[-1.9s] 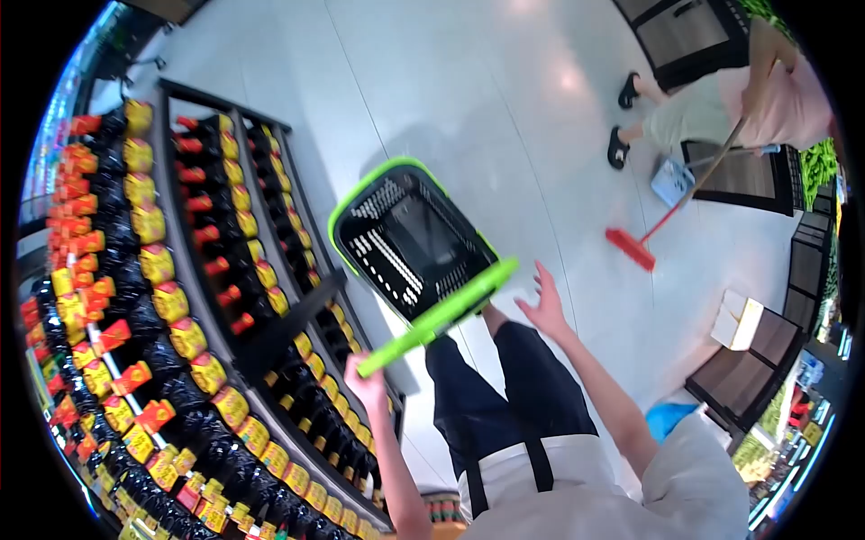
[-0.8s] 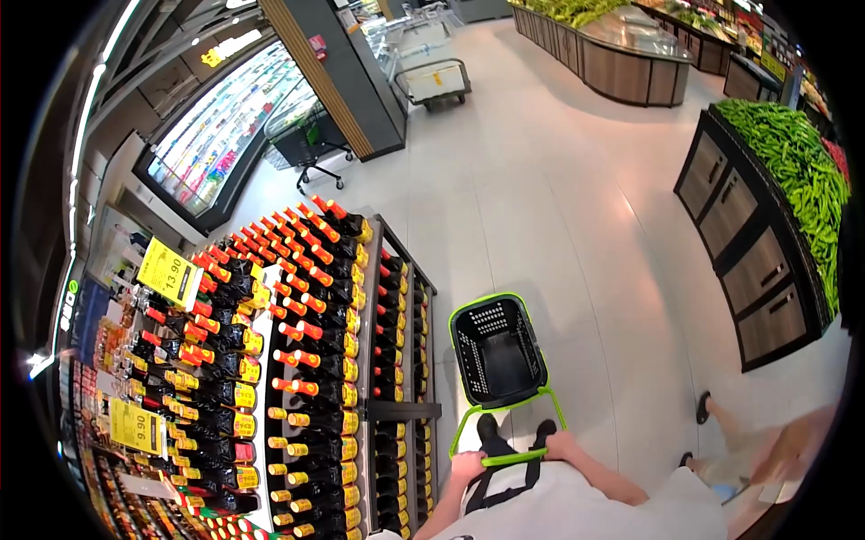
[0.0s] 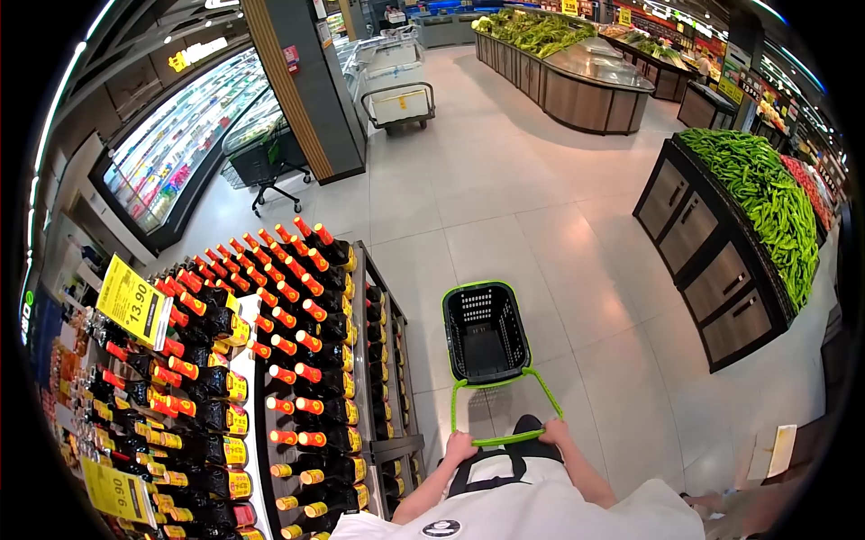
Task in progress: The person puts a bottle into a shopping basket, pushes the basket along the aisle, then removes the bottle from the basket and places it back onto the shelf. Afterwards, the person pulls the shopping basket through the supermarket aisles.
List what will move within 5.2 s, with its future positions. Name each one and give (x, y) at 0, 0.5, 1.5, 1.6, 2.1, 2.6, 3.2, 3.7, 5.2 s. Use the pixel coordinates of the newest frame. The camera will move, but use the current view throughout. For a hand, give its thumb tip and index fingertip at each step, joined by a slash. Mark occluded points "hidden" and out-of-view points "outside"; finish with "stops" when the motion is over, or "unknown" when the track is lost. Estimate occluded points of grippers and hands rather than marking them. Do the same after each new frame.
black wheeled shopping basket with green handle: (485, 333) (483, 306) (486, 241) (487, 236) (483, 220) (485, 220) (504, 210) (495, 207) (463, 215)
left hand: (474, 447)/(471, 444) (477, 427)/(473, 426) (504, 341)/(499, 342) (506, 333)/(501, 335) (502, 285)/(498, 291) (530, 273)/(528, 279) (563, 247)/(561, 253) (556, 226)/(556, 236) (503, 183)/(510, 186)
right hand: (542, 438)/(544, 432) (543, 411)/(542, 407) (558, 311)/(553, 303) (560, 302)/(555, 292) (548, 252)/(547, 251) (556, 230)/(549, 229) (555, 202)/(548, 202) (524, 188)/(521, 190) (454, 177)/(452, 181)

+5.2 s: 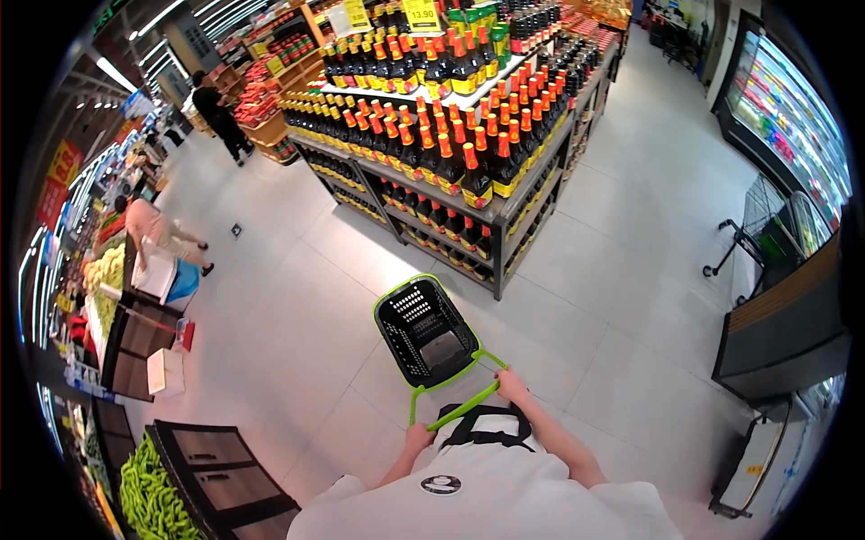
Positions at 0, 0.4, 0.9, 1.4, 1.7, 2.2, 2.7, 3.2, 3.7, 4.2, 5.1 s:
black wheeled shopping basket with green handle: (427, 332) (424, 332) (412, 318) (385, 304) (371, 295) (353, 278) (341, 256) (324, 237) (291, 231) (276, 223) (266, 197)
left hand: (436, 432)/(428, 436) (457, 429)/(452, 429) (456, 412)/(451, 413) (438, 389)/(436, 390) (426, 382)/(423, 381) (411, 360)/(409, 363) (383, 326)/(383, 330) (355, 302)/(356, 303) (319, 278)/(320, 280) (293, 268)/(294, 272) (266, 241)/(266, 241)
right hand: (501, 387)/(497, 378) (510, 381)/(506, 372) (505, 364)/(503, 353) (487, 343)/(481, 325) (474, 335)/(467, 315) (512, 345)/(516, 342) (468, 291)/(470, 292) (447, 266)/(449, 265) (352, 244)/(347, 235) (328, 242)/(331, 239) (301, 221)/(302, 221)

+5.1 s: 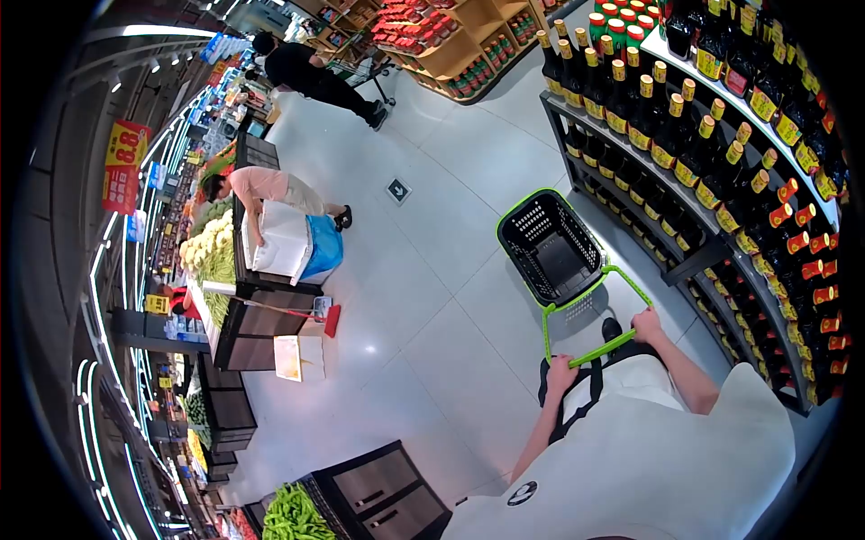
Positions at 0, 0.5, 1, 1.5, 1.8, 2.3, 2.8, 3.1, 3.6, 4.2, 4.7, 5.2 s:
black wheeled shopping basket with green handle: (551, 248) (504, 241) (471, 231) (473, 182) (479, 156) (474, 132) (475, 108) (487, 97) (522, 65) (545, 43) (553, 29) (578, 20)
left hand: (575, 367)/(573, 364) (508, 341)/(507, 340) (473, 318)/(471, 312) (453, 263)/(453, 256) (453, 240)/(451, 232) (437, 201)/(435, 190) (432, 170)/(433, 165) (433, 155)/(435, 150) (463, 113)/(464, 111) (484, 83)/(486, 84) (502, 61)/(505, 63) (526, 49)/(529, 51)
right hand: (637, 336)/(636, 333) (570, 334)/(577, 332) (537, 314)/(539, 307) (514, 269)/(519, 264) (504, 253)/(508, 249) (474, 225)/(481, 222) (461, 192)/(466, 189) (460, 177)/(466, 175) (491, 128)/(495, 129) (514, 92)/(517, 92) (532, 67)/(533, 66) (561, 51)/(562, 52)

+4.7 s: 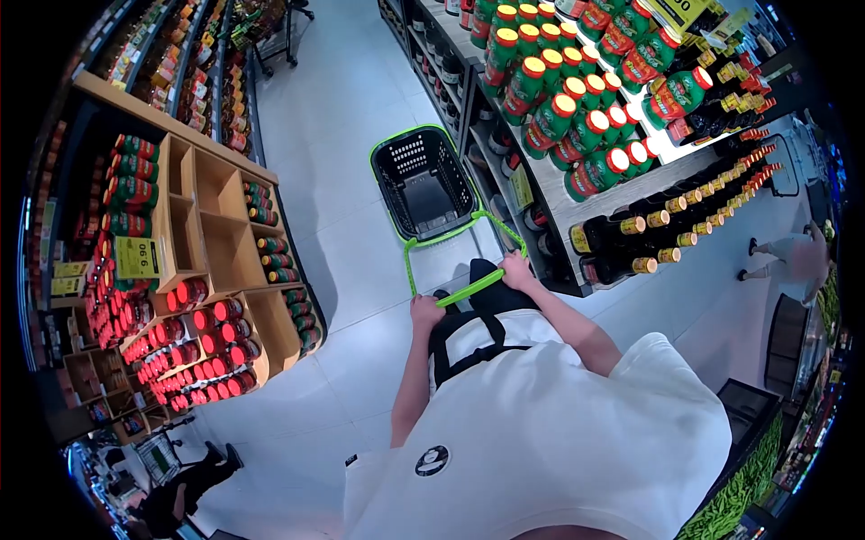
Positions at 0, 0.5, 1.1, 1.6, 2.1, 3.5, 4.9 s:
black wheeled shopping basket with green handle: (424, 185) (419, 132) (392, 98) (353, 74) (344, 55) (322, 4) outside
left hand: (439, 306)/(437, 302) (430, 254)/(428, 250) (406, 212)/(408, 208) (350, 161)/(352, 160) (339, 139)/(340, 138) (307, 52)/(310, 49) (326, 4)/(325, 7)
right hand: (506, 276)/(499, 273) (491, 213)/(487, 212) (470, 182)/(467, 182) (417, 146)/(417, 148) (399, 123)/(400, 124) (348, 37)/(349, 40) outside

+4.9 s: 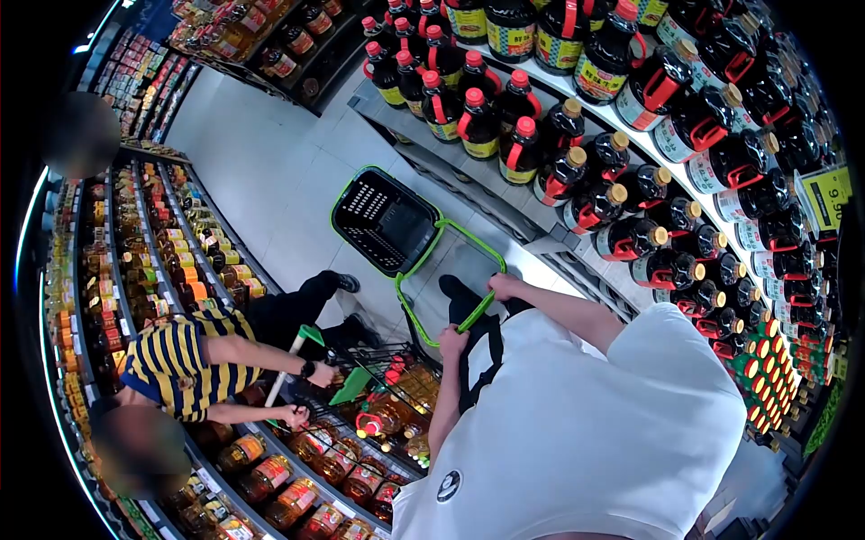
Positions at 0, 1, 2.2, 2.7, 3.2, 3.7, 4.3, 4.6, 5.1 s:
black wheeled shopping basket with green handle: (387, 221) (304, 183) (279, 154) (288, 135) (297, 103) (324, 75) (339, 53) (341, 43) (342, 33)
left hand: (467, 333)/(458, 328) (364, 272)/(361, 273) (266, 206)/(266, 202) (261, 205)/(262, 202) (255, 180)/(254, 169) (271, 150)/(274, 143) (278, 119)/(285, 117) (282, 105)/(288, 104) (288, 93)/(293, 91)
right hand: (497, 299)/(491, 293) (398, 222)/(395, 219) (313, 202)/(319, 200) (303, 216)/(308, 212) (290, 184)/(298, 182) (301, 161)/(313, 159) (312, 134)/(317, 134) (309, 117)/(314, 117) (310, 96)/(315, 94)

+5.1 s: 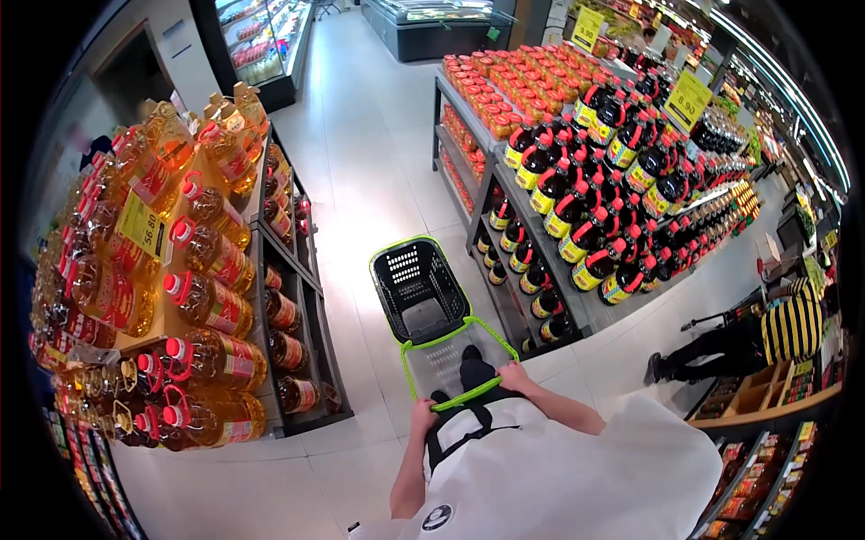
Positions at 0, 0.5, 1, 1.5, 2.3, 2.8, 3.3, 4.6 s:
black wheeled shopping basket with green handle: (420, 292) (407, 266) (410, 234) (411, 219) (400, 190) (382, 175) (362, 153) (361, 129)
left hand: (433, 414)/(437, 406) (423, 391)/(426, 383) (413, 348)/(416, 342) (417, 326)/(414, 324) (399, 285)/(401, 278) (384, 265)/(387, 261) (364, 236)/(368, 233) (376, 181)/(377, 180)
right hand: (501, 383)/(498, 377) (488, 361)/(490, 359) (472, 324)/(476, 320) (468, 305)/(473, 301) (457, 259)/(458, 258) (439, 244)/(441, 244) (411, 201)/(415, 200) (418, 165)/(414, 167)

